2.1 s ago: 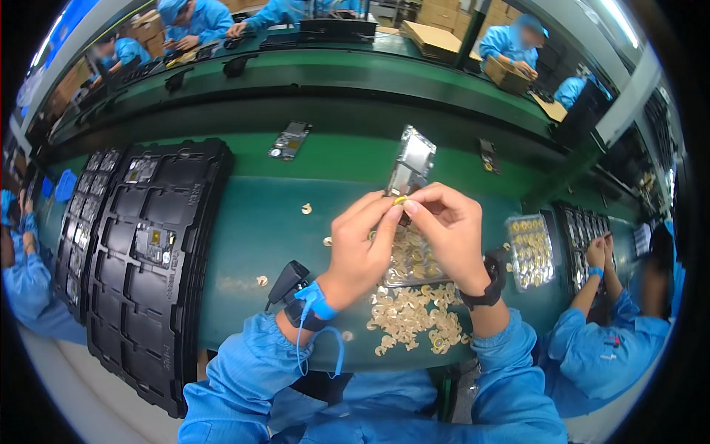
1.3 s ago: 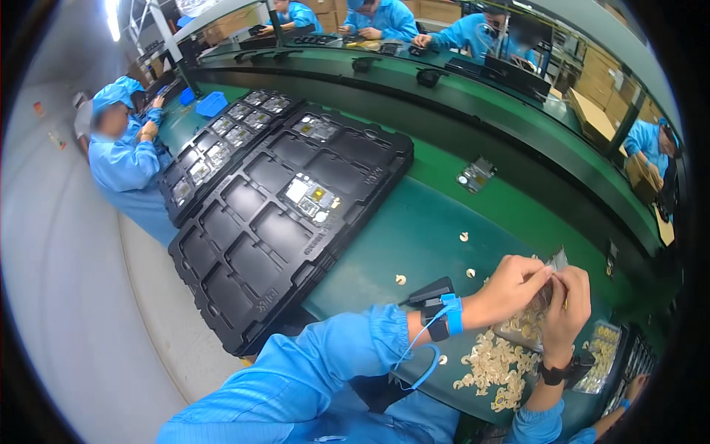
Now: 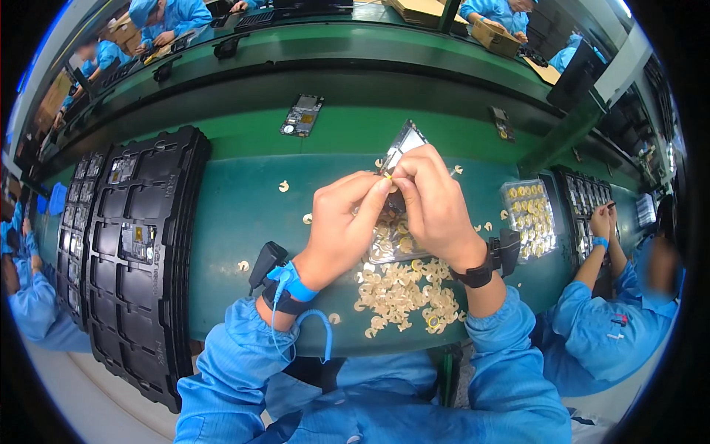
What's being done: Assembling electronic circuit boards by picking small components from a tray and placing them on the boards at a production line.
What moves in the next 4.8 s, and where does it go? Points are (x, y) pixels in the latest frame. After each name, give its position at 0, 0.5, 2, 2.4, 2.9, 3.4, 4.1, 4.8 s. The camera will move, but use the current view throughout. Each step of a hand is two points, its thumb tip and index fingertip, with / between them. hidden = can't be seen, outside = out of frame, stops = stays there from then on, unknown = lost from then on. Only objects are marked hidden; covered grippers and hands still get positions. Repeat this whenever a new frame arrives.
black circuit board with silver shields: (404, 150) (392, 158) (408, 158) (410, 137) (412, 137) (415, 137) (409, 137) (400, 140)
small yellow ring: (388, 176) (391, 202) (411, 177) (389, 182) (391, 183) (391, 182) (386, 181) (379, 179)
left hand: (386, 184)/(390, 184) (363, 166)/(382, 173) (385, 189)/(393, 161) (382, 182)/(388, 149) (382, 186)/(388, 152) (388, 190)/(391, 153) (384, 186)/(387, 152) (373, 176)/(379, 150)
right hand: (398, 181)/(400, 174) (398, 197)/(405, 188) (420, 177)/(417, 173) (401, 182)/(398, 178) (401, 183)/(399, 179) (402, 186)/(405, 182) (399, 186)/(401, 184) (400, 199)/(388, 183)

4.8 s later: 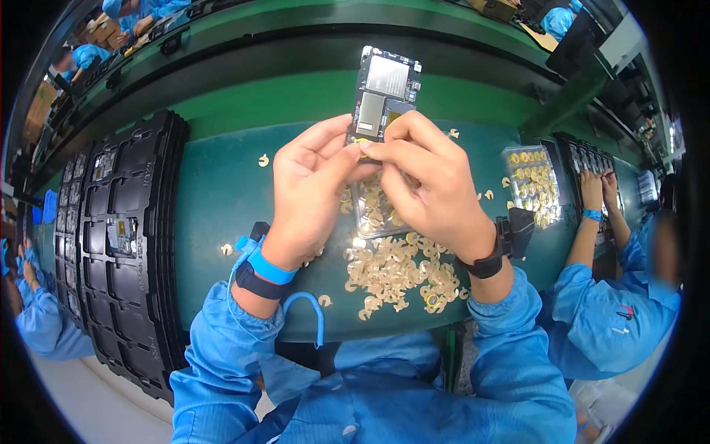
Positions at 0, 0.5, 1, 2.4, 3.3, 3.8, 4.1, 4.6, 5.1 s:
black circuit board with silver shields: (384, 100) (385, 99) hidden (539, 92) stops
black circuit board with silver shield and amber patch: (325, 78) (325, 78) (325, 78) (323, 101) (360, 101) (415, 177) (412, 134) (429, 122) (429, 119)
small yellow ring: (363, 147) (362, 148) hidden (530, 103) stops
small yellow ring: hidden hidden hidden (404, 147) (444, 157) (388, 165) (381, 150) (381, 151) (373, 155)
left hand: (356, 144)/(362, 115) (364, 146)/(367, 125) (329, 134)/(326, 112) (306, 124)/(311, 109) (328, 133)/(334, 120) (385, 174)/(390, 171) (371, 160)/(376, 154) (372, 168)/(377, 157) (368, 175)/(370, 161)
right hand: (389, 169)/(374, 151) (395, 133)/(400, 130) (419, 78)/(438, 66) (415, 159)/(414, 152) (447, 159)/(449, 150) (400, 167)/(392, 157) (400, 159)/(404, 144) (402, 157)/(409, 150) (379, 171)/(393, 161)

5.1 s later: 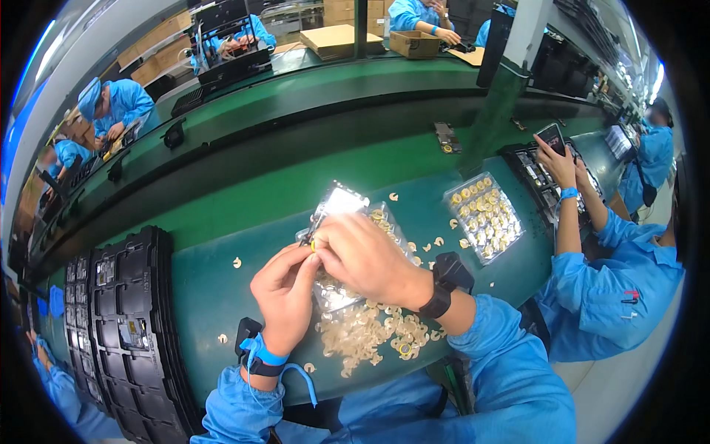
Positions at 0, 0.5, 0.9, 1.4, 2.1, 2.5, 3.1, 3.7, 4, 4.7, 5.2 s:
black circuit board with silver shield and amber patch: (335, 213) (328, 231) (333, 235) (341, 223) (330, 235) (317, 228) (326, 225) (328, 230) (330, 238) (340, 224) (322, 205)
small yellow ring: (314, 243) (313, 236) (320, 238) (318, 240) (302, 242) (298, 236) (324, 249) (322, 242) (325, 248) (322, 247) (323, 239)
left hand: (315, 259)/(315, 248) (306, 245)/(312, 239) (316, 250)/(322, 243) (313, 249)/(319, 245) (291, 240)/(305, 239) (287, 240)/(297, 233) (317, 252)/(321, 243) (322, 255)/(322, 242) (322, 256)/(324, 244) (307, 244)/(311, 225) (304, 244)/(303, 225)
right hand: (321, 255)/(328, 246) (332, 243)/(334, 230) (333, 243)/(334, 236) (328, 256)/(327, 247) (332, 270)/(328, 258) (337, 295)/(342, 282) (334, 256)/(333, 248) (335, 250)/(333, 242) (340, 248)/(334, 236) (332, 245)/(333, 244) (330, 237)/(327, 235)

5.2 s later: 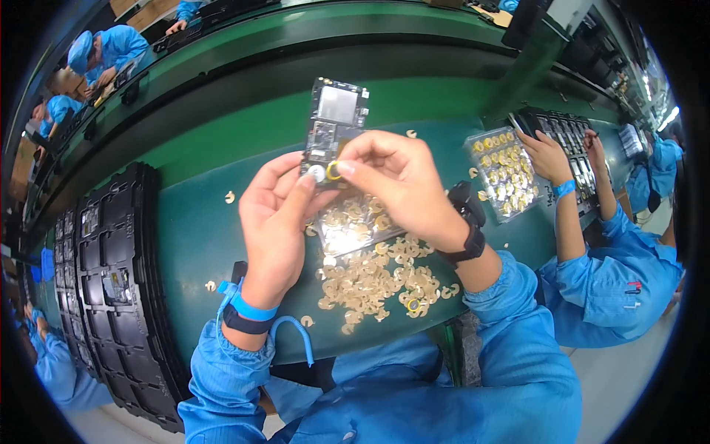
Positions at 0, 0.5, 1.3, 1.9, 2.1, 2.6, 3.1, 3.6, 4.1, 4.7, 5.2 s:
black circuit board with silver shield and amber patch: (334, 131) (338, 132) (345, 129) (337, 128) (336, 131) (334, 140) (344, 135) (312, 125) (333, 122) (322, 123) (323, 130)
small yellow ring: (334, 171) (324, 179) (335, 178) (323, 179) (321, 180) (321, 183) (335, 181) (303, 178) (322, 175) (307, 176) (305, 183)
left hand: (309, 176)/(310, 154) (330, 183)/(332, 154) (327, 189)/(322, 159) (332, 184)/(330, 156) (331, 185)/(328, 157) (326, 183)/(326, 156) (316, 186)/(314, 162) (297, 177)/(289, 157) (313, 188)/(307, 150) (311, 179)/(311, 149) (330, 166)/(327, 147)
right hand: (343, 168)/(339, 166) (349, 176)/(351, 173) (342, 182)/(352, 182) (350, 181)/(358, 182) (349, 183)/(356, 184) (355, 187)/(349, 180) (347, 194)/(345, 185) (347, 163)/(353, 150) (351, 163)/(350, 165) (353, 163)/(350, 163) (362, 156)/(362, 159)

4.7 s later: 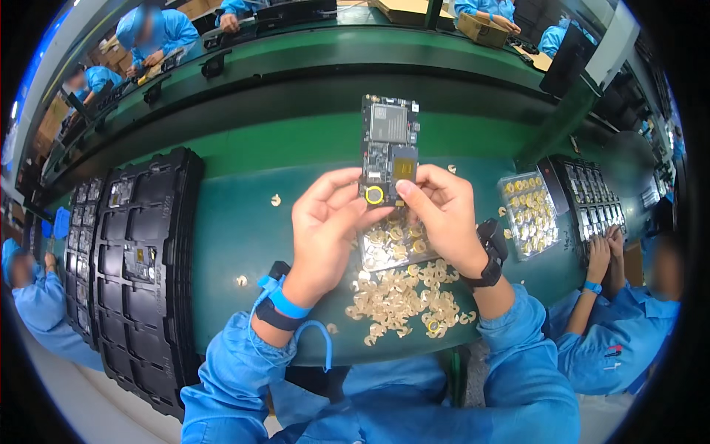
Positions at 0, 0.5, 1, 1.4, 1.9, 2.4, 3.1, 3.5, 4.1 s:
black circuit board with silver shield and amber patch: (389, 150) (385, 155) (392, 108) (421, 115) stops
small yellow ring: (374, 194) (407, 181) (405, 112) (442, 118) stops
clear plastic component tray: (399, 231) (399, 231) (399, 231) (409, 227) (418, 223) (426, 213) (416, 218) stops
left hand: (366, 197)/(367, 170) (380, 188)/(379, 169) (336, 162)/(335, 152) (370, 196)/(354, 187) (376, 204)/(374, 206) (377, 212)/(372, 211) (363, 204)/(355, 200) (368, 207)/(351, 187) (377, 214)/(366, 179)
right hand: (403, 188)/(399, 188) (409, 182)/(409, 186) (406, 114)/(420, 110) (456, 195)/(466, 191) (479, 193)/(478, 190) (487, 185)/(489, 176) (454, 194)/(458, 183) (456, 189)/(452, 182) (448, 195)/(446, 181)

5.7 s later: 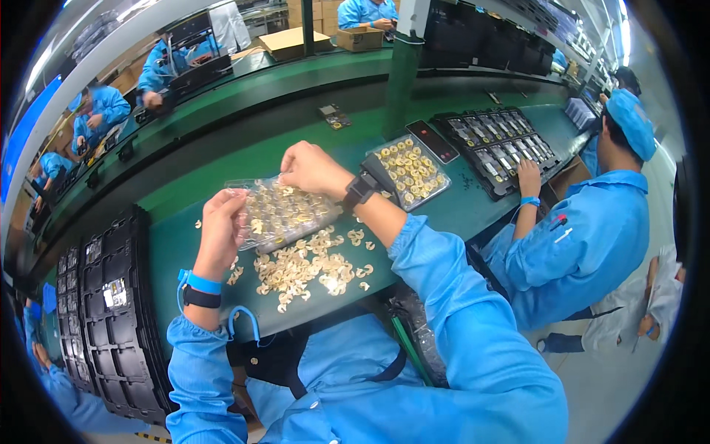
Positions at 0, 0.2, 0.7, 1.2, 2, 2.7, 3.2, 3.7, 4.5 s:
clear plastic component tray: (283, 210) (286, 210) (272, 221) (274, 215) (283, 209) (277, 201) (273, 197) (270, 196) (269, 191)
left hand: (243, 193)/(247, 194) (239, 193)/(246, 191) (231, 203)/(236, 201) (227, 199)/(233, 194) (250, 197)/(256, 193) (242, 192)/(247, 187) (254, 196)/(243, 185) (261, 201)/(244, 183) (252, 194)/(240, 182)
right hand: (283, 179)/(291, 171) (289, 179)/(292, 171) (285, 187)/(287, 177) (287, 179)/(289, 172) (297, 176)/(295, 164) (303, 179)/(298, 145) (309, 202)/(296, 148) (309, 201)/(287, 147) (300, 185)/(297, 136)

